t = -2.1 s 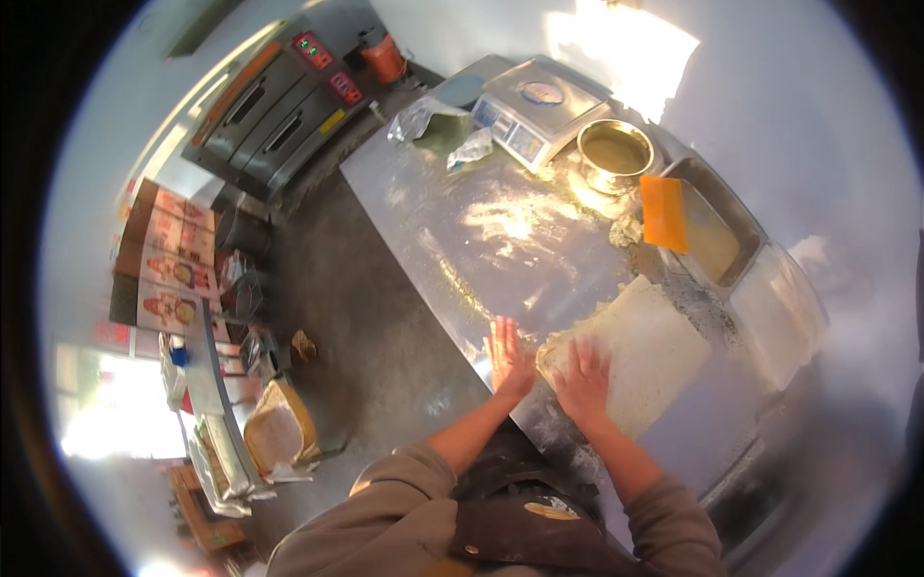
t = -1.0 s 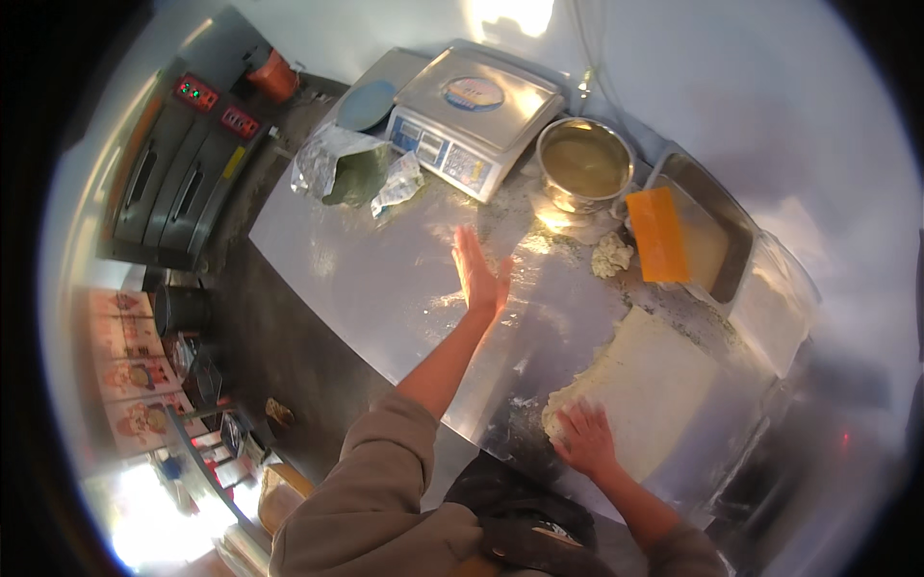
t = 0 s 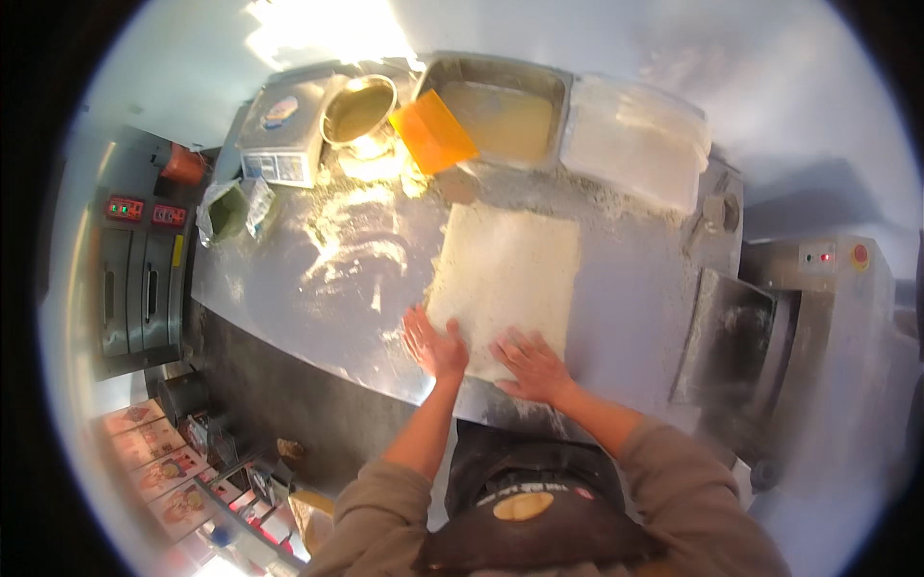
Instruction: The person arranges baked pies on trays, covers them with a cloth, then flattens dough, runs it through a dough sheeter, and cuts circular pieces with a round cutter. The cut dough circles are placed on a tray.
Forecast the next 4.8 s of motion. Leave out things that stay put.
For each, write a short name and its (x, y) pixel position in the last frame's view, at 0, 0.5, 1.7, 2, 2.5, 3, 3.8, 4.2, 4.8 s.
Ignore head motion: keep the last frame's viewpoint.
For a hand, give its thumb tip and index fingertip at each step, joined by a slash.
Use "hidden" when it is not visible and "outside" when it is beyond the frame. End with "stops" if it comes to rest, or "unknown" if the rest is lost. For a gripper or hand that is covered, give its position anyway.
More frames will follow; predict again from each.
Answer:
pale speckled dough sheet: (502, 291) (501, 291) (498, 295) (498, 295) (498, 295) (500, 295) (503, 295) (538, 330) hidden
left hand: (454, 315)/(416, 301) (481, 286)/(429, 265) (464, 229)/(457, 189) (472, 238)/(445, 208) (482, 242)/(449, 209) (469, 254)/(460, 250) (470, 269)/(472, 252) (468, 352)/(469, 282) unknown
right hand: (492, 379)/(484, 341) (509, 301)/(525, 255) (701, 294)/(712, 277) (796, 275)/(803, 257) (771, 274)/(791, 250) (550, 264)/(563, 276) (540, 271)/(548, 260) (591, 395)/(618, 348) unknown

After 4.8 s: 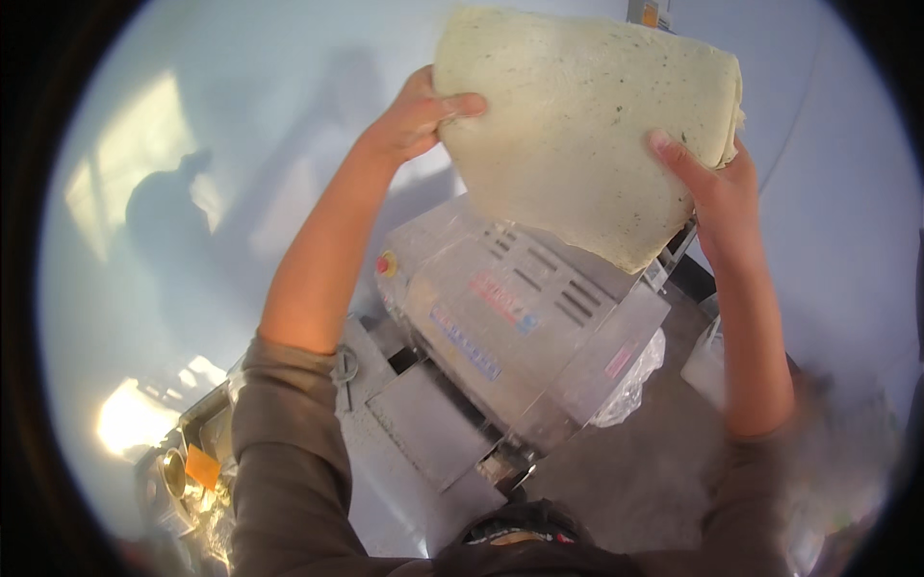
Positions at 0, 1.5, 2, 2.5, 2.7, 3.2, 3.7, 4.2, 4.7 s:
pale speckled dough sheet: (585, 133) (576, 238) (572, 246) (599, 255) (471, 406) (434, 408) (418, 434) (398, 455) (398, 467)
left hand: (484, 109)/(487, 81) (466, 378)/(479, 376) (477, 379)/(487, 377) (474, 389)/(481, 387) (462, 397)/(464, 396) (393, 421)/(395, 424) (359, 472)/(367, 472) (334, 510)/(343, 510) (304, 547)/(313, 545)
right hand: (653, 139)/(661, 119) (601, 224)/(615, 200) (585, 216)/(601, 206) (638, 330)/(643, 315) (581, 434)/(585, 415) (462, 439)/(455, 433) (423, 532)/(411, 529) (490, 421)/(482, 415) (501, 424)/(498, 418)

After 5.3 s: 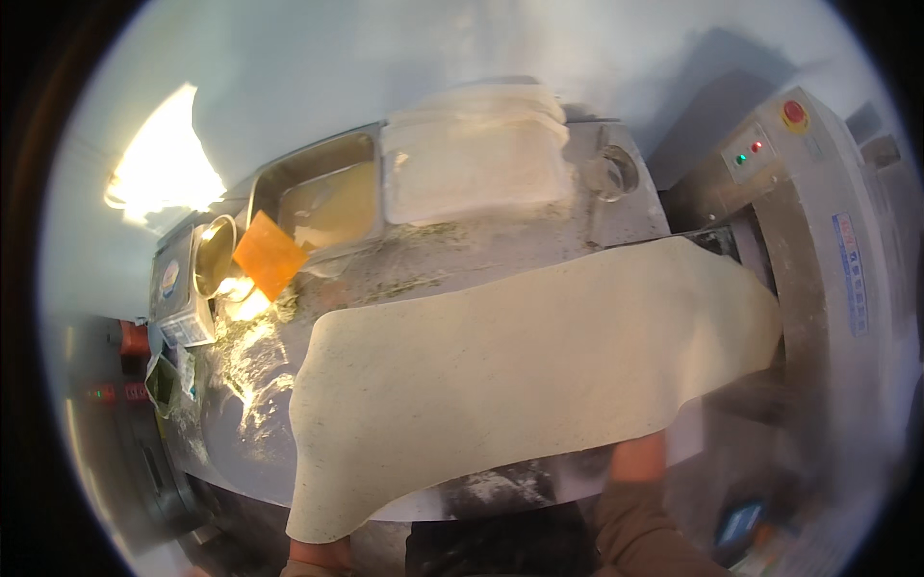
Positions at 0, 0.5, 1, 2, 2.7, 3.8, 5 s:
pale speckled dough sheet: (520, 368) (431, 387) (437, 392) (407, 380) (382, 373) (400, 391) (400, 391)
round metal cutter with bar handle: (612, 173) (612, 173) (612, 173) hidden hidden (617, 179) (189, 387)
left hand: (294, 458)/(307, 448) (230, 458)/(241, 451) (224, 440)/(236, 432) (238, 452)/(238, 446) (253, 455)/(256, 449) (394, 469)/(361, 430) (180, 383)/(190, 375)
right hand: (612, 361)/(623, 342) (565, 391)/(579, 368) (671, 384)/(675, 360) (712, 192)/(721, 166) (246, 444)/(234, 413) (593, 215)/(611, 216) (215, 395)/(234, 380)

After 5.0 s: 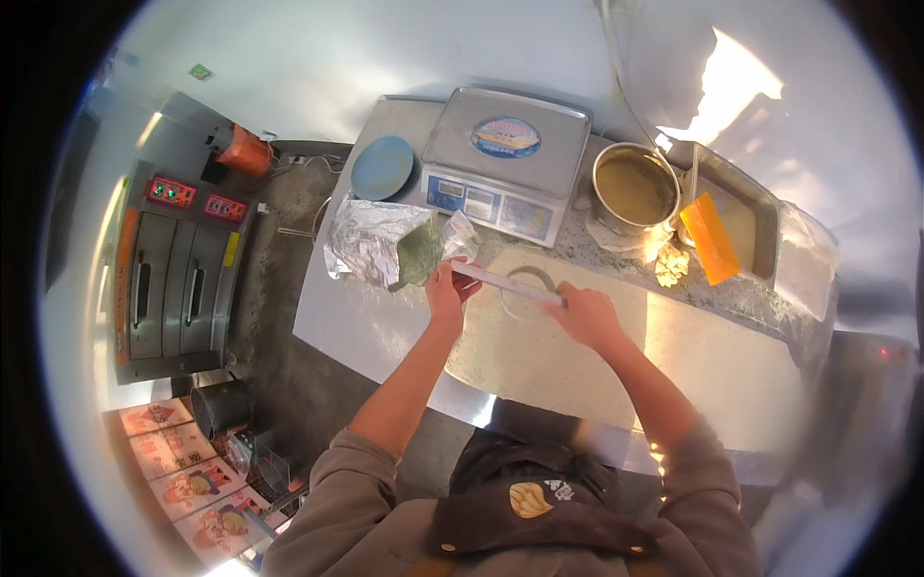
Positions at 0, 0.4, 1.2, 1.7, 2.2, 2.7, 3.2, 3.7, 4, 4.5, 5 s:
round metal cutter with bar handle: (527, 291) (511, 270) (511, 267) (516, 268) (492, 321) (487, 315) (489, 312) (485, 317) (471, 366) stops
left hand: (448, 262)/(466, 258) (451, 254)/(467, 252) (473, 254)/(466, 240) (497, 263)/(491, 266) (465, 302)/(461, 307) (459, 295)/(457, 300) (459, 296)/(456, 302) (453, 306)/(451, 308) (440, 347)/(438, 350) stops
right hand: (542, 311)/(564, 303) (533, 286)/(552, 274) (531, 289)/(551, 284) (547, 278)/(557, 296) (534, 309)/(546, 325) (531, 301)/(542, 316) (533, 303)/(543, 316) (527, 308)/(538, 319) (515, 347)/(526, 357) stops

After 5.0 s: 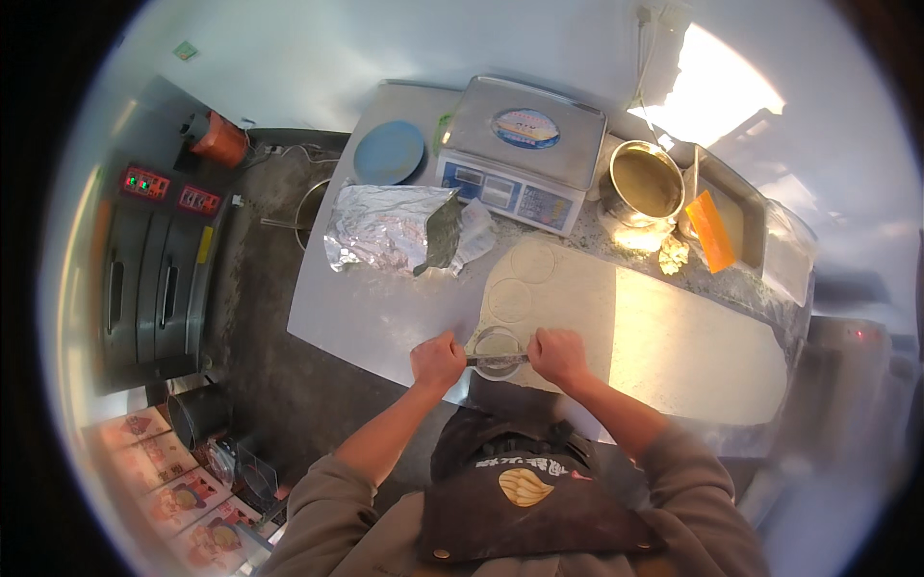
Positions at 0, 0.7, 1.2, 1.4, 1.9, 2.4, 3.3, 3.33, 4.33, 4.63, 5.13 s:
round metal cutter with bar handle: (497, 355) (573, 279) (573, 282) (573, 282) (558, 317) (552, 318) (543, 363) (543, 364) (544, 370) (606, 308) (611, 290)
left hand: (458, 342)/(455, 343) (533, 268)/(526, 274) (534, 275)/(526, 282) (534, 277)/(526, 283) (514, 310)/(508, 317) (510, 311)/(505, 317) (501, 355)/(496, 362) (499, 358)/(494, 365) (504, 367)/(499, 372) (565, 302)/(559, 306) (575, 282)/(567, 288)
right hand: (535, 336)/(545, 345) (613, 254)/(618, 264) (611, 257)/(617, 268) (610, 255)/(615, 265) (600, 289)/(606, 298) (592, 293)/(599, 301) (586, 331)/(593, 338) (583, 333)/(591, 341) (582, 346)/(592, 352) (642, 286)/(646, 295) (648, 265)/(650, 276)

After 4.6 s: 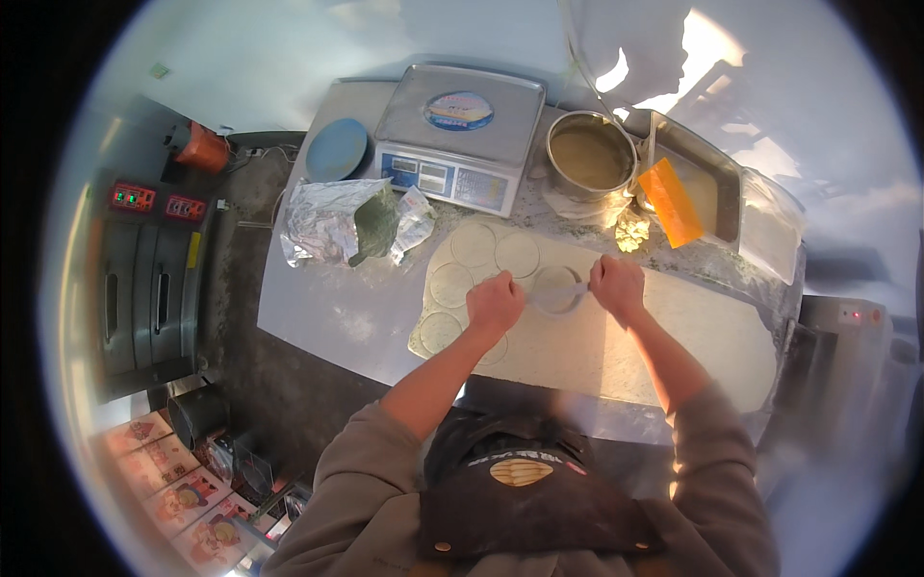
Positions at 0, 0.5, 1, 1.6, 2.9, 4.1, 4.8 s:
round metal cutter with bar handle: (556, 290) (564, 271) (562, 270) (541, 316) (530, 357) (601, 283) (601, 283)
left hand: (511, 285)/(506, 290) (522, 264)/(516, 270) (522, 267)/(515, 272) (497, 311)/(492, 319) (486, 357)/(481, 364) (562, 276)/(556, 281) (561, 281)/(555, 286)
right hand: (596, 265)/(602, 275) (603, 243)/(608, 254) (603, 244)/(607, 254) (582, 289)/(587, 295) (566, 327)/(572, 334) (640, 257)/(643, 264) (643, 259)/(645, 266)

